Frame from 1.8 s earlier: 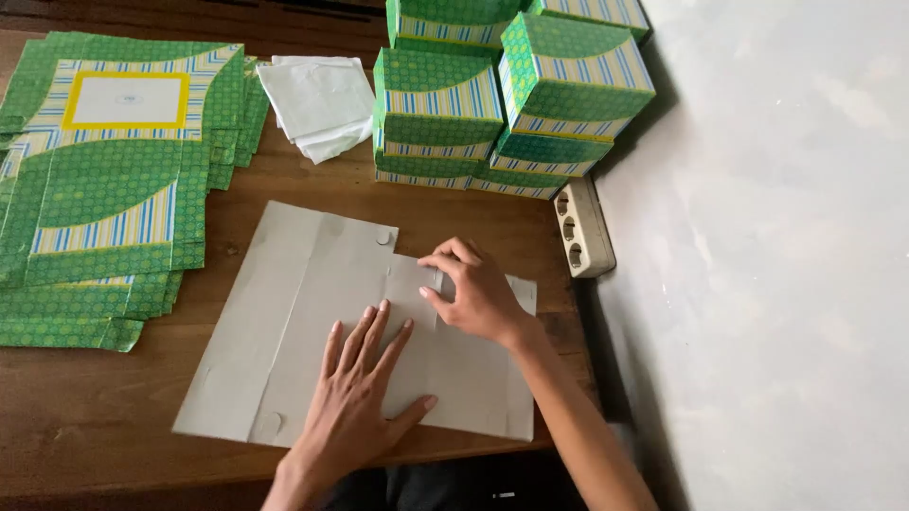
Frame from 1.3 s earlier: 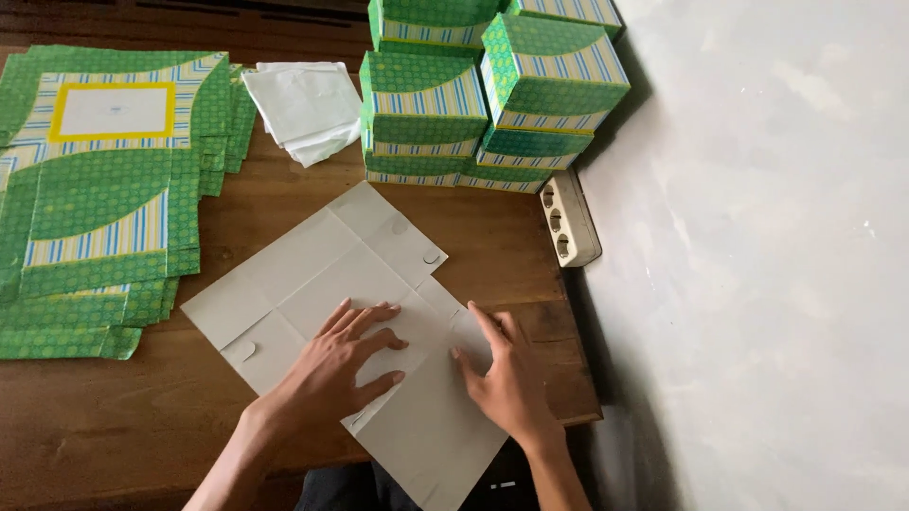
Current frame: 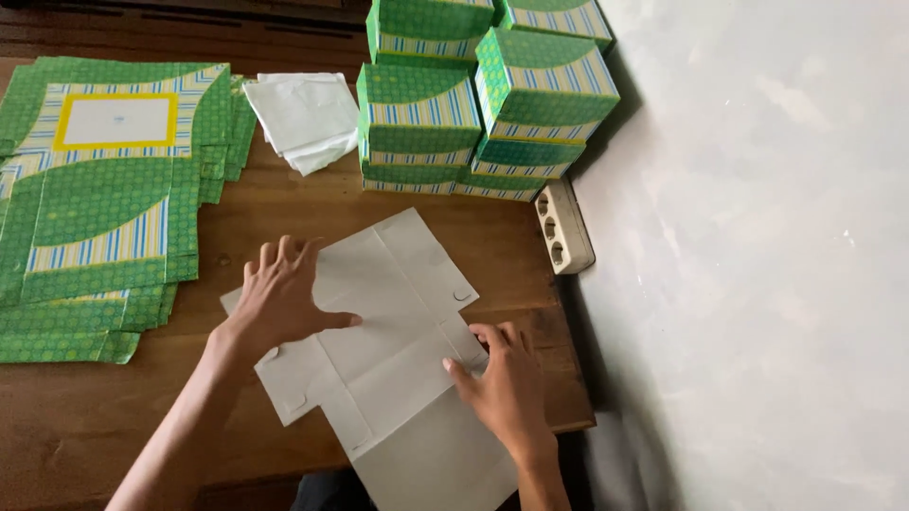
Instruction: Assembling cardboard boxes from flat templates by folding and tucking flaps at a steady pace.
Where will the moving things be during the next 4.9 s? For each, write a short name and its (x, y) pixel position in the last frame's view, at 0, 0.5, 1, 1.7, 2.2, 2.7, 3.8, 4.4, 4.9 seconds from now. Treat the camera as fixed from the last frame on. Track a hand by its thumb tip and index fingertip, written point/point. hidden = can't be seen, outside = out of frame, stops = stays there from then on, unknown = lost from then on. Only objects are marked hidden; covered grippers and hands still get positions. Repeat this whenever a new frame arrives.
flat cardboard box template, green patterned with a grey reverse: (398, 362) (393, 337) (388, 319) stops
left hand: (359, 323)/(319, 248) (372, 217)/(367, 210) (430, 355)/(428, 289) (423, 343)/(426, 305) (419, 331)/(424, 299) stops
right hand: (448, 362)/(470, 333) (455, 336)/(463, 322) (455, 319)/(459, 318) (446, 290)/(441, 284) (437, 298)/(428, 236) (432, 316)/(427, 234) (432, 303)/(426, 237) (424, 350)/(417, 233) (430, 302)/(423, 243)

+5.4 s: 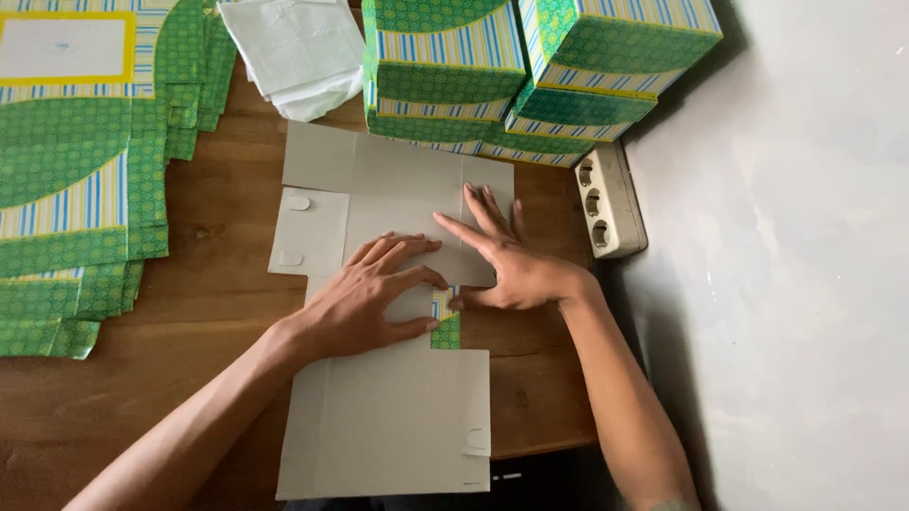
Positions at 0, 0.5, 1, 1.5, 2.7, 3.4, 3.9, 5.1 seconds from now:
left hand: (435, 327)/(439, 286) (406, 320)/(402, 261) (348, 369)/(299, 304) (359, 383)/(349, 323) (327, 294)/(335, 259) (340, 320)/(344, 251) (342, 339)/(351, 230) (345, 323)/(353, 223)
right hand: (446, 313)/(436, 218) (447, 343)/(434, 219) (437, 303)/(359, 260) (425, 306)/(363, 289) (420, 300)/(368, 296) (411, 295)/(370, 303) (410, 294)/(371, 303) (438, 278)/(388, 282)

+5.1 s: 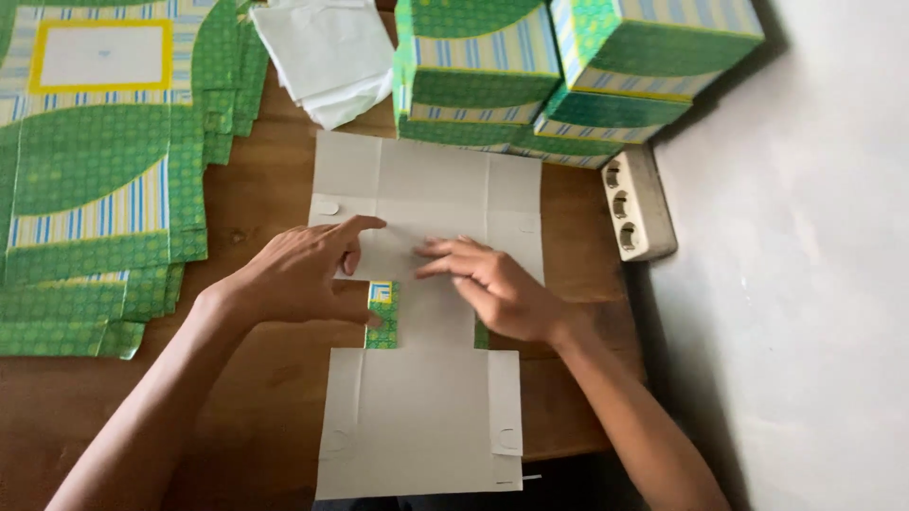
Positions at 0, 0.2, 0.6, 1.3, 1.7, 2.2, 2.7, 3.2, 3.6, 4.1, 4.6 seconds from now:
flat cardboard box template, green patterned with a grey reverse: (423, 312) (425, 315) (429, 321) (455, 358) (417, 315) stops
left hand: (373, 325)/(380, 226) (373, 294)/(382, 226) (352, 342)/(371, 281) (332, 395)/(333, 287) (348, 299)/(322, 253) (463, 356)/(462, 291) (469, 344)/(473, 276) (466, 348)/(468, 291) (464, 347)/(468, 299) (466, 346)/(466, 302) (456, 343)/(468, 314)
right hand: (465, 281)/(415, 284) (511, 291)/(448, 287) (518, 313)/(508, 314) (607, 292)/(595, 252) (494, 308)/(500, 300) (506, 279)/(517, 297) (476, 273)/(479, 288) (489, 251)/(489, 237) (480, 270)/(490, 253) (477, 306)/(490, 257) (482, 321)/(483, 257)

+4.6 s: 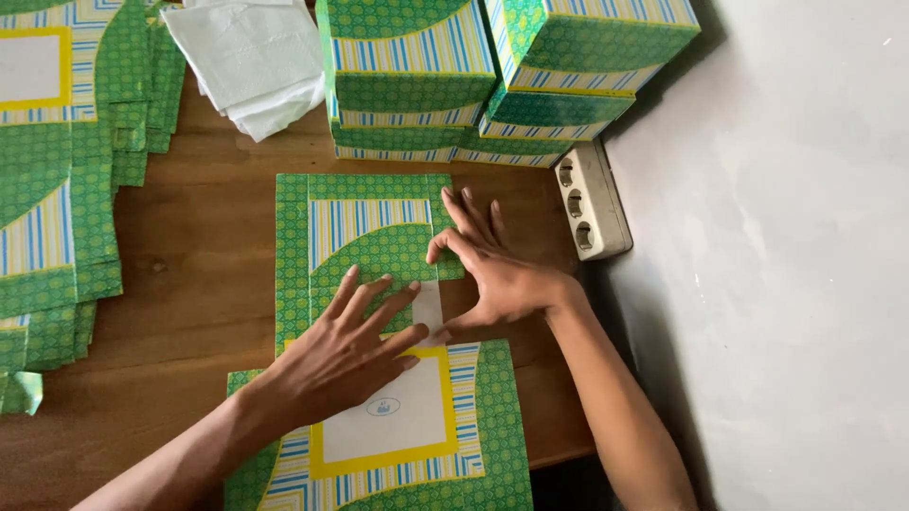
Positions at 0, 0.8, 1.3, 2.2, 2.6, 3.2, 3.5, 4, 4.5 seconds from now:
left hand: (412, 363)/(422, 332) (407, 362)/(412, 336) (407, 361)/(415, 337) (383, 343)/(406, 317) (304, 241)/(264, 166) (307, 220)/(282, 192) (287, 204)/(296, 171) (308, 218)/(277, 157) (314, 238)/(284, 166)
right hand: (436, 339)/(435, 270) (437, 284)/(441, 272) (440, 351)/(436, 268) (427, 351)/(430, 260) (430, 341)/(421, 256) (361, 312)/(356, 243) (357, 311)/(352, 243) (353, 314)/(353, 247) (355, 323)/(336, 271)

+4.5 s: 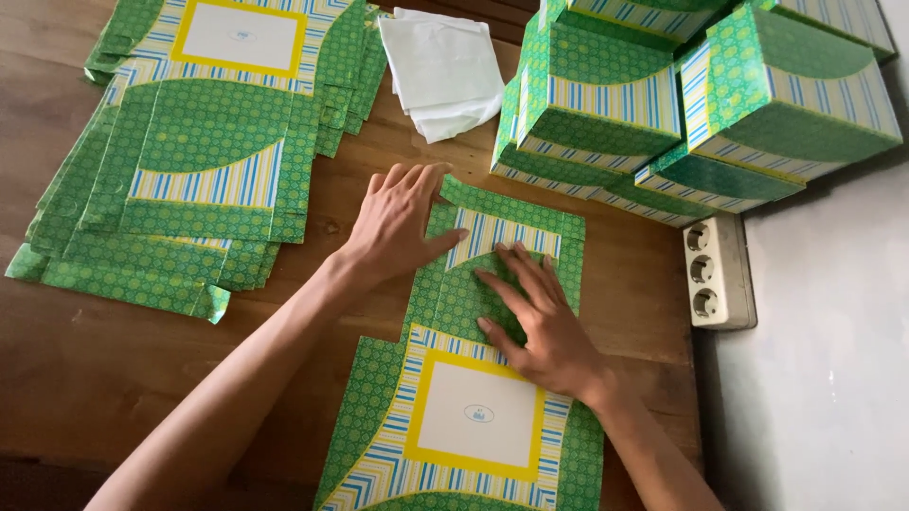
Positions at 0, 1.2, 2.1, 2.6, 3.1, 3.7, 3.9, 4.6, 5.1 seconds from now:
left hand: (455, 239)/(449, 170) (484, 256)/(482, 230) (461, 301)/(453, 246) (465, 279)/(444, 209) (467, 279)/(468, 235) (443, 284)/(443, 246) (444, 287)/(445, 250) (446, 363)/(459, 238) (436, 307)/(451, 234)
right hand: (479, 325)/(472, 274) (489, 313)/(481, 269) (489, 314)/(479, 270) (487, 313)/(480, 269) (468, 326)/(482, 264) (467, 331)/(468, 306) stops

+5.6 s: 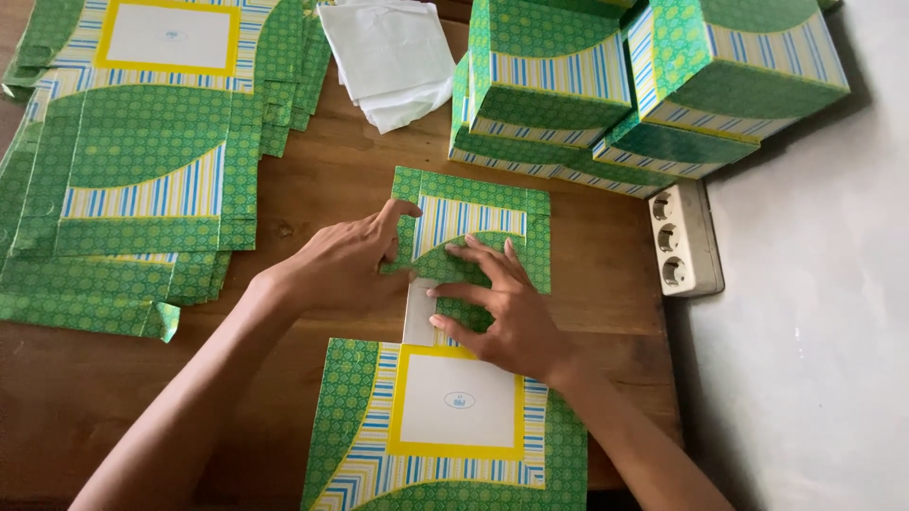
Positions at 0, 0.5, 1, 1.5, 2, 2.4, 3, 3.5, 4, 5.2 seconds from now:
flat cardboard box template, green patterned with a grey reverse: (462, 339) (462, 339) (462, 340) (462, 339) (462, 339) (462, 339) (468, 339) (459, 336) (192, 161) (432, 370)
left hand: (405, 282)/(411, 219) (398, 307)/(415, 221) (409, 317)/(423, 216) (405, 274)/(413, 218) (405, 317)/(415, 214) (400, 286)/(415, 218) (433, 323)/(415, 229) (395, 328)/(358, 235) (228, 324)/(180, 304) (468, 449)/(473, 468)
right hand: (435, 319)/(431, 295) (434, 321)/(430, 294) (431, 320)/(430, 294) (435, 319)/(431, 295) (434, 322)/(429, 296) (450, 315)/(444, 298) (532, 307)/(529, 261) (546, 282)/(548, 252) (567, 261)/(559, 280) (485, 311)/(492, 276)

